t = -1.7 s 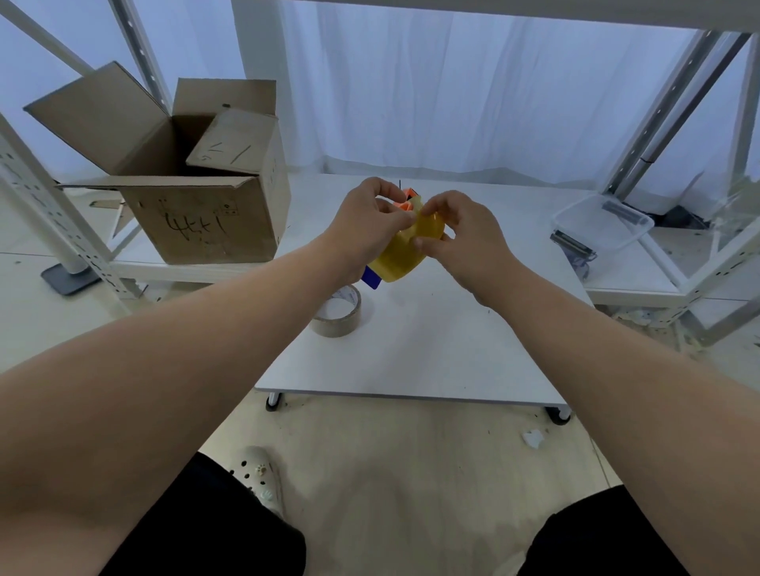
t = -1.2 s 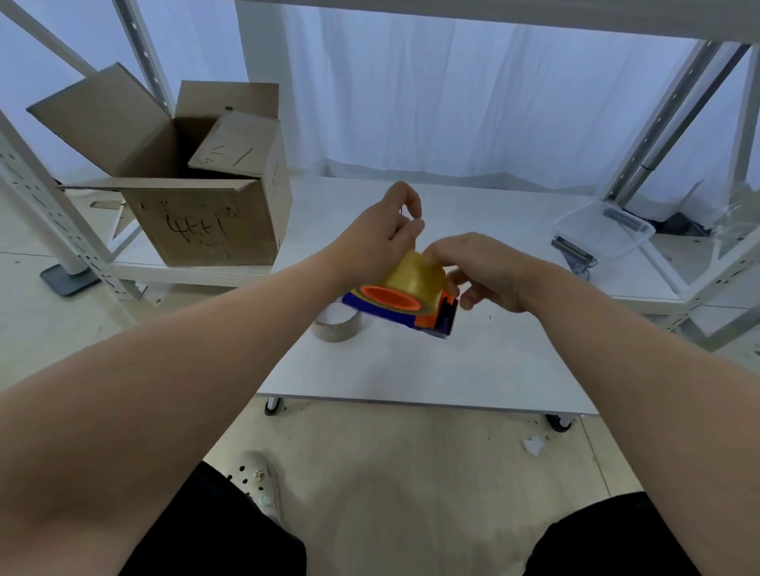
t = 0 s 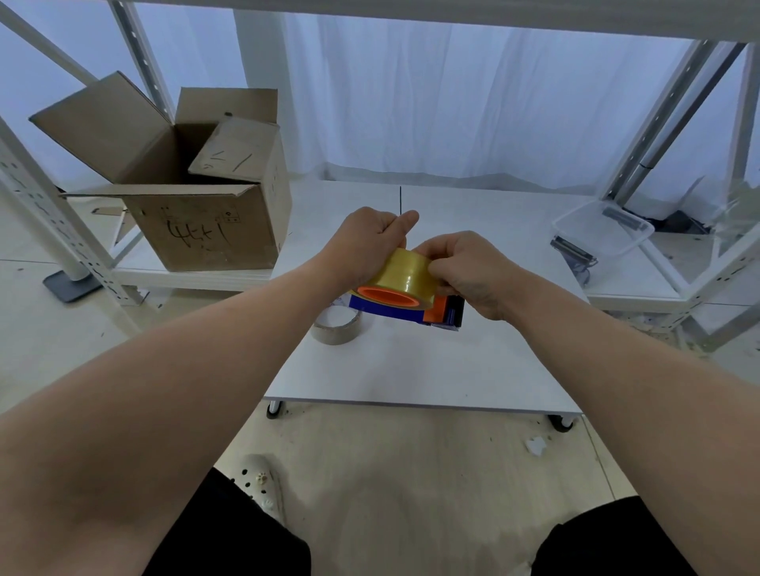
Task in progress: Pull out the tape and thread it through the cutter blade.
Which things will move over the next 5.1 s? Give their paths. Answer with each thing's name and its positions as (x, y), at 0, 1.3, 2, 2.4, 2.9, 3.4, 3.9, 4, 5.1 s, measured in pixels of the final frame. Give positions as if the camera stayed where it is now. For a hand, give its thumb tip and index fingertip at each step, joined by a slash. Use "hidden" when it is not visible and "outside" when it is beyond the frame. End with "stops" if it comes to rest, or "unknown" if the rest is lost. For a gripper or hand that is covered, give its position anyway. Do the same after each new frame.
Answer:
orange and blue tape dispenser with yellowish tape roll: (404, 292) (402, 302) (390, 324) (393, 309) (394, 297) (401, 298) (390, 306) (389, 309) (382, 317)
left hand: (414, 205)/(400, 249) (414, 214)/(401, 257) (404, 232)/(393, 273) (393, 221)/(389, 262) (383, 207)/(384, 244) (391, 206)/(392, 243) (388, 218)/(383, 260) (392, 221)/(386, 264) (392, 229)/(383, 265)
right hand: (430, 273)/(403, 267) (413, 263)/(410, 281) (415, 275)/(409, 280) (418, 263)/(399, 253) (398, 270)/(395, 237) (398, 285)/(411, 245) (415, 260)/(400, 255) (415, 264)/(404, 261) (409, 276)/(409, 276)

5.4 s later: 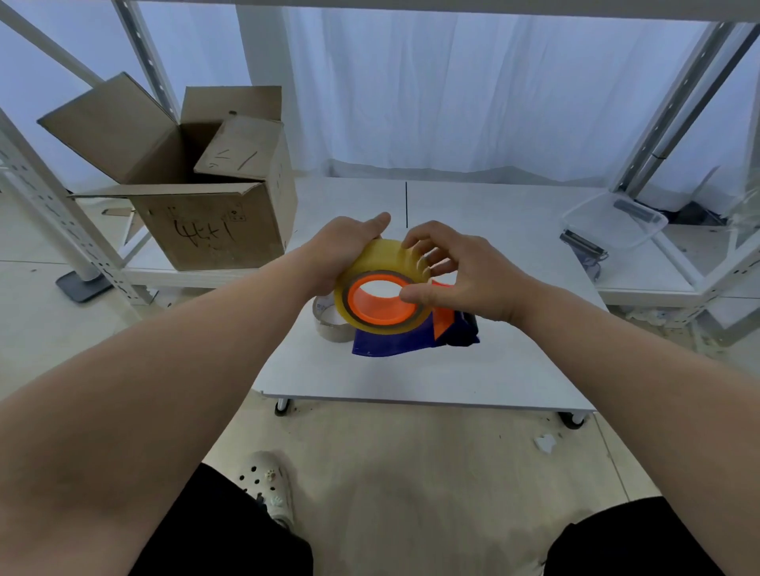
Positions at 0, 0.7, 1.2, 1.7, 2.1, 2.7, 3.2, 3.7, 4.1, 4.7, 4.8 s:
orange and blue tape dispenser with yellowish tape roll: (397, 300) (396, 303) (396, 320) (393, 313) (384, 329) (394, 319) (388, 326) (394, 314) (389, 320) (388, 328) (391, 322)
left hand: (390, 213)/(387, 248) (394, 213)/(389, 252) (408, 227)/(399, 268) (399, 225)/(391, 263) (400, 240)/(387, 276) (400, 232)/(386, 264) (396, 241)/(380, 273) (394, 231)/(382, 262) (399, 233)/(383, 266) (407, 240)/(389, 272) (401, 233)/(384, 264)
right hand: (399, 289)/(404, 250) (415, 266)/(400, 244) (422, 268)/(420, 273) (418, 270)/(404, 262) (414, 284)/(420, 286) (422, 266)/(406, 252) (426, 286)/(417, 279) (415, 266)/(409, 262) (418, 274)/(415, 273) (418, 286)/(421, 277) (420, 284)/(426, 280)

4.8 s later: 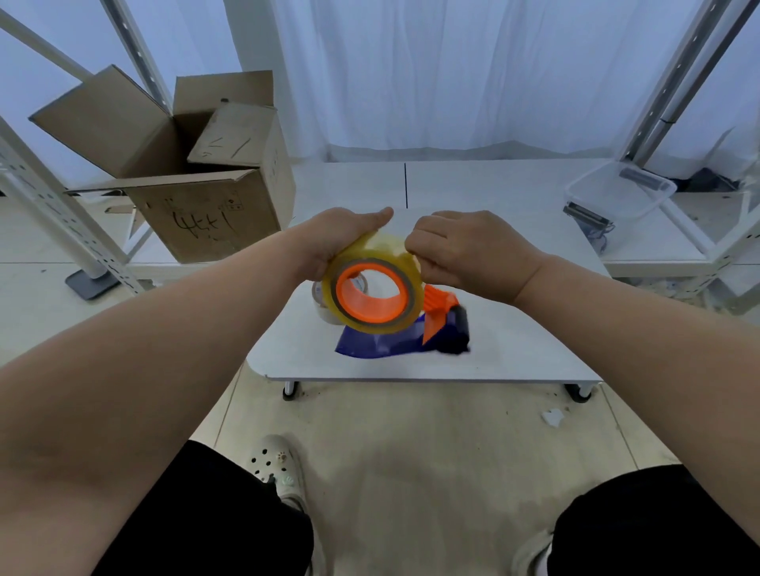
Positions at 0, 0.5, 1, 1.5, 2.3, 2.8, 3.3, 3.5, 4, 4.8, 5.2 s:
orange and blue tape dispenser with yellowish tape roll: (388, 299) (387, 289) (384, 308) (416, 293) (399, 277) (397, 261) (400, 260) (402, 259) (414, 250) (414, 256) (406, 264)
left hand: (394, 209)/(380, 243) (391, 197)/(383, 235) (391, 223)/(385, 255) (418, 233)/(419, 240) (397, 276)/(376, 245) (407, 267)/(379, 228) (408, 267)/(378, 229) (406, 265)/(378, 226) (411, 265)/(386, 227) (424, 259)/(399, 221) (424, 261)/(404, 234)
right hand: (415, 259)/(420, 255) (401, 236)/(390, 234) (389, 249)/(392, 256) (417, 232)/(417, 239) (432, 213)/(435, 213) (409, 248)/(428, 255) (409, 246)/(421, 250) (413, 240)/(425, 244) (433, 232)/(443, 234) (436, 241)/(440, 235) (432, 246)/(436, 240)

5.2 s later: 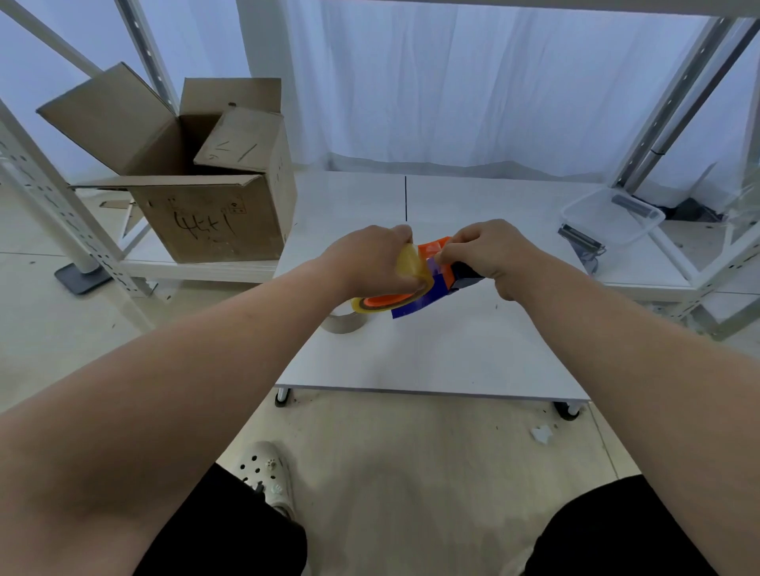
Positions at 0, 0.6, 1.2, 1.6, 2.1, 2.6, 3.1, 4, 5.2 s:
orange and blue tape dispenser with yellowish tape roll: (411, 278) (406, 284) (406, 279) (404, 282) (406, 271) (414, 283) (398, 280) (412, 305) (426, 304)
left hand: (429, 277)/(409, 249) (417, 288)/(412, 245) (418, 277)/(411, 237) (417, 279)/(407, 246) (423, 263)/(404, 242) (419, 291)/(413, 255) (410, 281)/(401, 245) (443, 283)/(426, 239) (431, 220)/(429, 217)
right hand: (437, 262)/(441, 256) (440, 238)/(447, 236) (454, 235)/(454, 242) (455, 237)/(451, 241) (469, 234)/(475, 246) (468, 233)/(471, 238) (466, 245)/(475, 262) (444, 248)/(445, 252) (420, 275)/(407, 251)

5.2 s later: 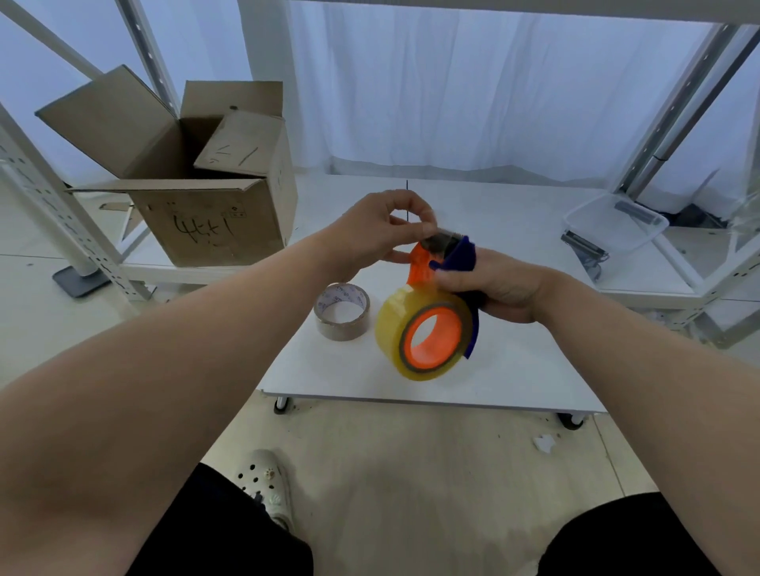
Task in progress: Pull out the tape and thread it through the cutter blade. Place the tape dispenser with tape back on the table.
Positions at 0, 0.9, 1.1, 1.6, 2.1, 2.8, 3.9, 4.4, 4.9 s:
orange and blue tape dispenser with yellowish tape roll: (430, 314) (455, 306) (459, 307) (443, 312) (440, 314) (440, 314) (436, 312) (443, 306) (442, 303)
left hand: (435, 228)/(433, 225) (431, 211)/(430, 207) (433, 227)/(430, 225) (415, 274)/(422, 278) (407, 278)/(399, 273) (394, 252)/(387, 260) (446, 234)/(445, 241) (474, 225)/(460, 234) (448, 195)/(440, 246)
right hand: (423, 285)/(410, 259) (451, 251)/(436, 234) (440, 276)/(430, 241) (436, 322)/(429, 275) (422, 326)/(425, 273) (425, 322)/(433, 275) (432, 253)/(459, 246) (454, 252)/(462, 255) (455, 246)/(463, 262)

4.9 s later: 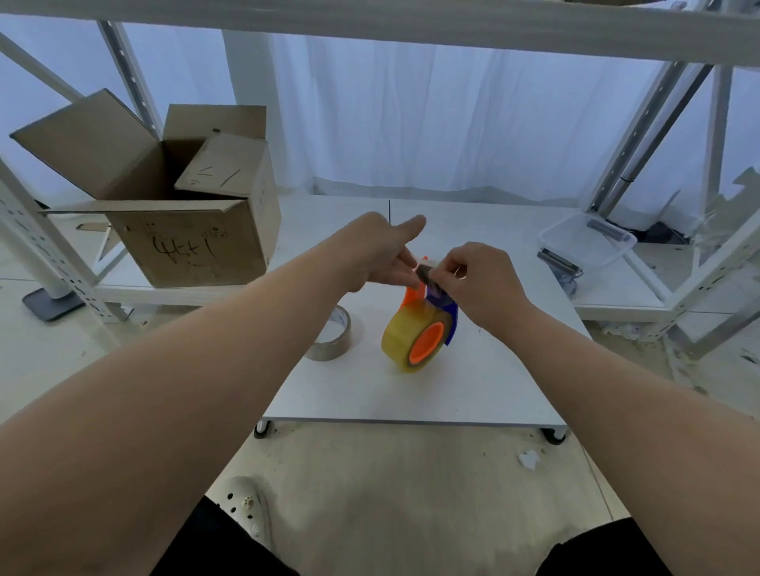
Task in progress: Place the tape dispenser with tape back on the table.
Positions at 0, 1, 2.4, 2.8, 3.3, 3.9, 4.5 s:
orange and blue tape dispenser with yellowish tape roll: (420, 321) (434, 320) (427, 320) (415, 328) (414, 329) (405, 339) (421, 322)
left hand: (423, 217)/(416, 265) (460, 327)/(433, 281) (439, 341)/(413, 299) (451, 316)/(419, 292) (448, 315)/(414, 288) (438, 325)/(409, 295) (437, 313)/(417, 269)
right hand: (432, 265)/(440, 280) (466, 264)/(468, 282) (459, 258)/(453, 269) (443, 257)/(453, 271) (456, 255)/(455, 263) (468, 248)/(470, 249) (469, 266)/(468, 271)

